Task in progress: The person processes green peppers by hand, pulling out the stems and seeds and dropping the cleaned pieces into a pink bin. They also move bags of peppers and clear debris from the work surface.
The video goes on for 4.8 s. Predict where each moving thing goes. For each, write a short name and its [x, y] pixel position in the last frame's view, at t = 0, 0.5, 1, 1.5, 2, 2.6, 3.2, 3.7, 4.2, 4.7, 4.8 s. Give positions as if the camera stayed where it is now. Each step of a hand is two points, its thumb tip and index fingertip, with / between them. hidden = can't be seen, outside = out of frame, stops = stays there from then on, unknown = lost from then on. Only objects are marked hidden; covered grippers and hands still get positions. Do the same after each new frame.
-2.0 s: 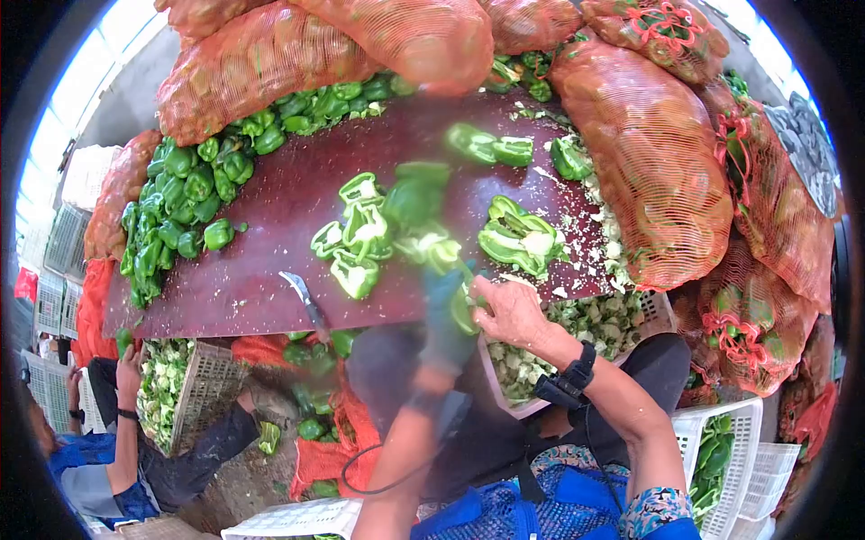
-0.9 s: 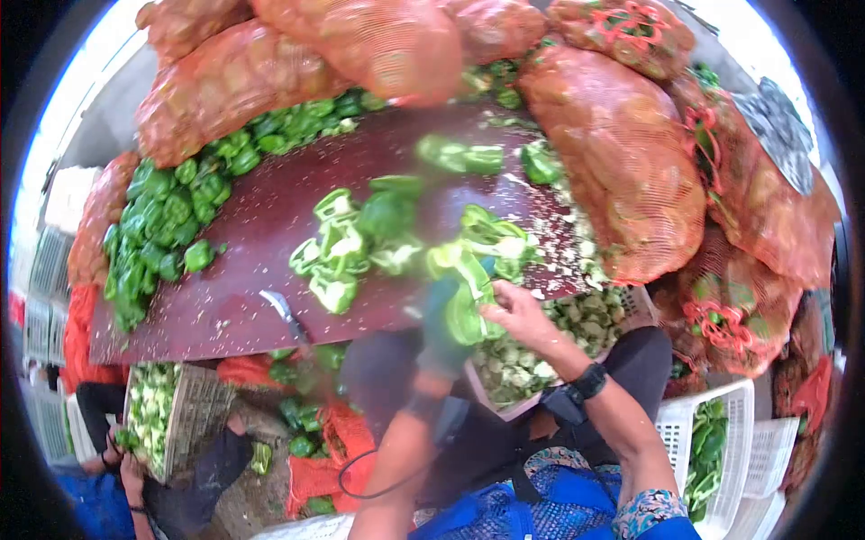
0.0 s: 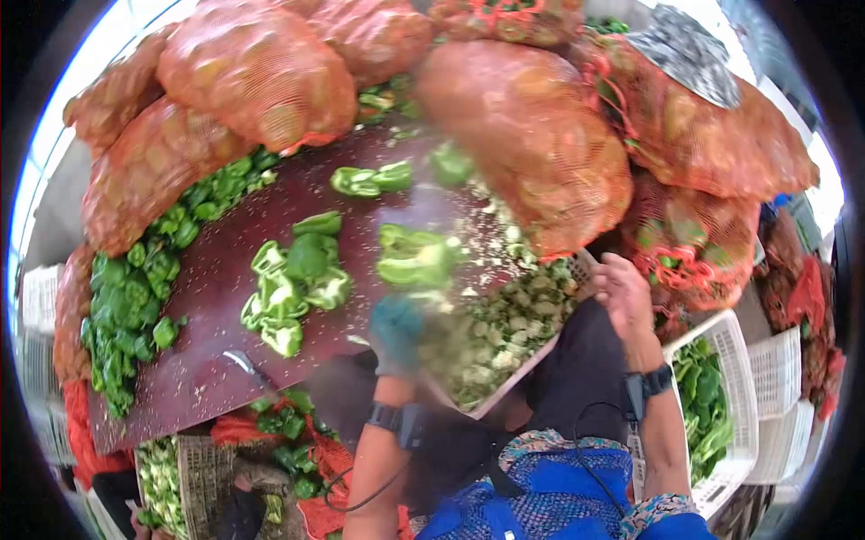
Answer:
large green pepper half: [412, 262] [411, 261] [393, 270] [390, 281] [393, 285] [394, 285] [376, 274] [373, 281] [379, 278] [347, 293] [346, 292]
long narrow green pepper piece: [415, 240] [418, 241] [403, 248] [404, 257] [408, 267] [414, 267] [401, 253] [384, 267] [393, 238] [415, 239] [406, 237]
left hand: [382, 304]/[391, 294] [384, 293]/[386, 286] [385, 289]/[384, 278] [388, 294]/[389, 282] [414, 300]/[405, 282] [394, 294]/[400, 278] [404, 305]/[402, 293] [381, 291]/[357, 267] [376, 296]/[363, 282] [344, 286]/[352, 274] [338, 288]/[349, 276]
right hand: [614, 267]/[606, 258] [426, 254]/[439, 239] [425, 263]/[425, 267] [421, 300]/[393, 278] [399, 313]/[388, 287] [396, 285]/[402, 271] [398, 273]/[407, 271] [400, 259]/[386, 247] [402, 256]/[404, 246] [409, 251]/[412, 255] [399, 246]/[405, 253]

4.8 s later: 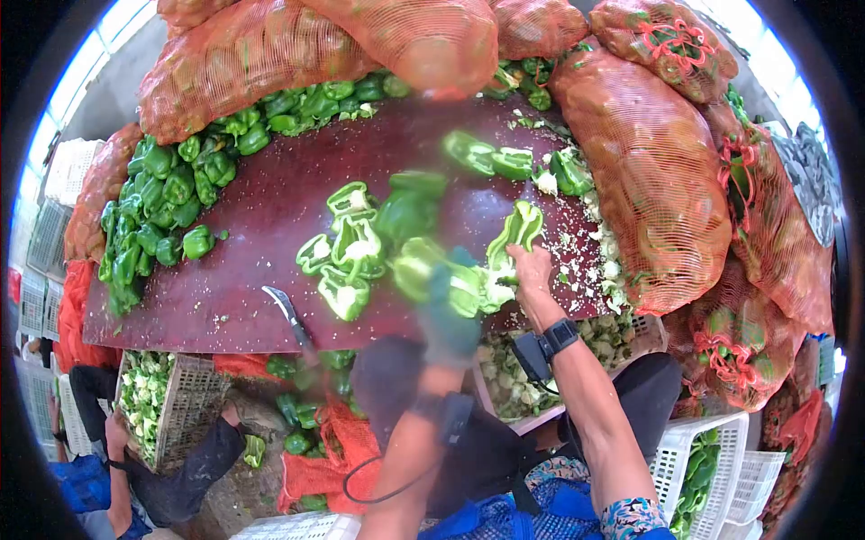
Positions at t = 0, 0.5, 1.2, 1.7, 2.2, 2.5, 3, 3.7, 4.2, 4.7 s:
large green pepper half: [449, 277] [453, 279] [479, 296] [474, 302] [466, 298] [466, 300] [463, 293] [465, 298] [578, 303] [714, 465]
left hand: [448, 271]/[460, 260] [456, 277]/[444, 248] [505, 303]/[483, 261] [486, 300]/[462, 259] [431, 277]/[460, 255] [432, 274]/[457, 249] [474, 283]/[460, 258] [451, 276]/[448, 254] [561, 313]/[558, 281] [532, 293]/[552, 285]
right hand: [509, 243]/[511, 251] [519, 227]/[529, 219] [476, 285]/[481, 281] [515, 277]/[516, 276] [494, 322]/[494, 314] [520, 282]/[520, 280] [483, 305]/[483, 290] [518, 279]/[530, 286] [601, 314]/[588, 309] [710, 463]/[726, 457]

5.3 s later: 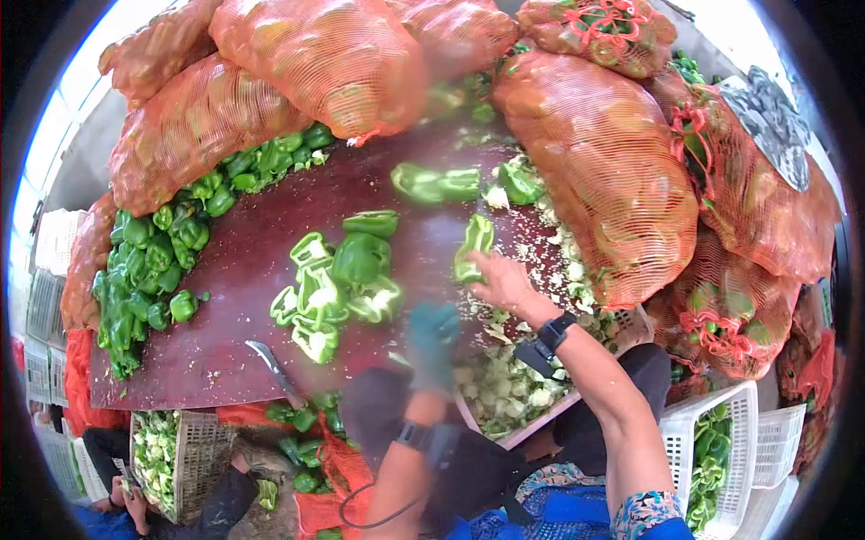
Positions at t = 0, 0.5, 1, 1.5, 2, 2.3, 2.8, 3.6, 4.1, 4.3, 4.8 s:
long narrow green pepper piece: [473, 248] [444, 315] [456, 323] [448, 327] [456, 342] [436, 342] [427, 331] [426, 338] [579, 322] [721, 373] hidden
left hand: [430, 309]/[435, 300] [455, 310]/[448, 290] [461, 329]/[460, 307] [465, 336]/[446, 301] [454, 329]/[453, 309] [417, 328]/[430, 303] [420, 330]/[413, 303] [396, 328]/[407, 295] [474, 317]/[503, 299] [409, 319]/[422, 296] [387, 332]/[384, 321]
right hand: [481, 284]/[474, 261] [475, 348]/[463, 339] [458, 312]/[469, 313] [448, 312]/[453, 313] [462, 323]/[463, 319] [484, 309]/[493, 309] [450, 346]/[457, 346] [471, 337]/[467, 336] [596, 348]/[587, 343] [713, 386]/[709, 376] [560, 329]/[557, 315]

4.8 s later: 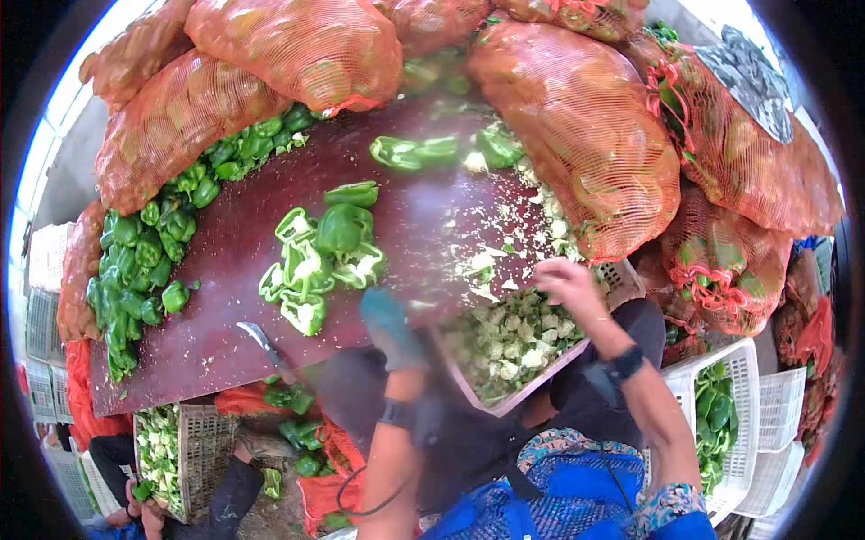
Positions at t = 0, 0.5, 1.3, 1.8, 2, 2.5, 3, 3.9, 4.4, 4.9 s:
short green pepper half: [438, 151] [438, 151] [437, 224] [451, 283] [446, 291] [447, 282] [433, 298] [428, 293] [426, 284] [432, 277]
left hand: [372, 295]/[370, 286] [459, 302]/[454, 281] [425, 270]/[415, 251] [465, 299]/[441, 267] [451, 303]/[434, 275] [432, 298]/[427, 281] [437, 299]/[421, 284] [423, 299]/[424, 288] [399, 300]/[408, 286] [408, 290]/[402, 275]
right hand: [546, 282]/[542, 268] [490, 258]/[489, 254] [463, 240]/[455, 233] [451, 302]/[450, 296] [439, 307]/[447, 305] [443, 300]/[445, 300] [460, 307]/[449, 296] [436, 313]/[427, 306] [426, 303]/[428, 297] [429, 295]/[433, 287]

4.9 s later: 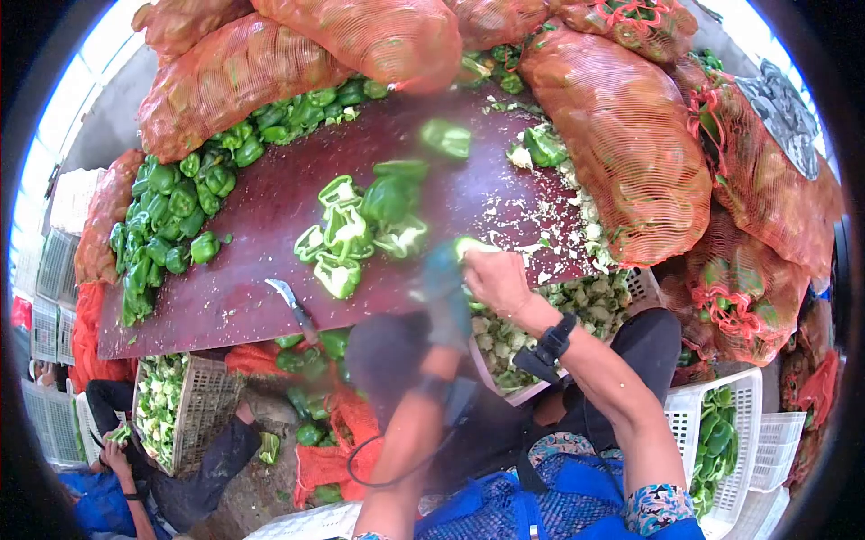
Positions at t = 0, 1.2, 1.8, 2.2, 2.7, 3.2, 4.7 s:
short green pepper half: [472, 256] [479, 259] [739, 411] hidden hidden hidden hidden
green pepper half with white core: [400, 236] [400, 236] [400, 236] [400, 236] [443, 247] [462, 258] [479, 258]
left hand: [448, 264]/[443, 249] [470, 266]/[456, 237] [497, 265]/[501, 250] [426, 277]/[429, 270] [430, 267]/[429, 253] [474, 263]/[473, 251] [470, 264]/[475, 245]
right hand: [468, 271]/[473, 264] [499, 264]/[507, 247] [735, 386]/[727, 369] [504, 228]/[502, 224] [463, 243]/[464, 256] [481, 284]/[474, 261] [486, 297]/[487, 290]

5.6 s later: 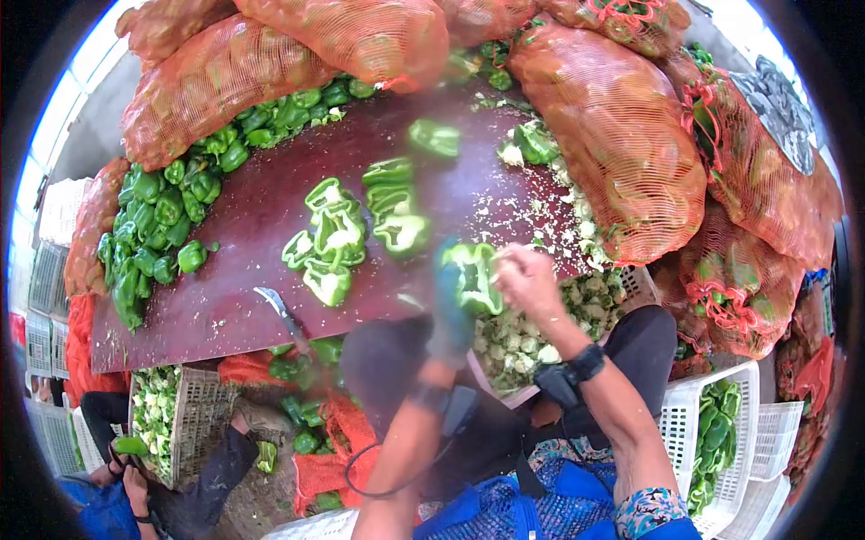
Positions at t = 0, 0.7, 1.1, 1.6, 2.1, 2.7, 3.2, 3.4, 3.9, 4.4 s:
green pepper half with white core: [472, 277] [481, 267] [472, 280] [526, 256] [734, 360] hidden hidden hidden hidden hidden
rounded green pepper half: [400, 232] [400, 232] [400, 232] [400, 232] [400, 232] [400, 232] [400, 249] [417, 269] [447, 282] [456, 265]
left hand: [468, 270]/[462, 242] [491, 280]/[472, 249] [481, 286]/[470, 257] [503, 284]/[494, 254] [494, 263]/[525, 253] [420, 286]/[430, 285] [401, 269]/[403, 256] [427, 260]/[425, 255] [475, 293]/[460, 262] [479, 277]/[460, 250]
right hand: [507, 268]/[497, 264] [492, 282]/[498, 280] [534, 258]/[548, 271] [529, 271]/[541, 240] [731, 367]/[733, 359] [497, 251]/[494, 219] [419, 279]/[420, 244] [445, 297]/[435, 261] [466, 291]/[459, 273] [479, 244]/[472, 244]

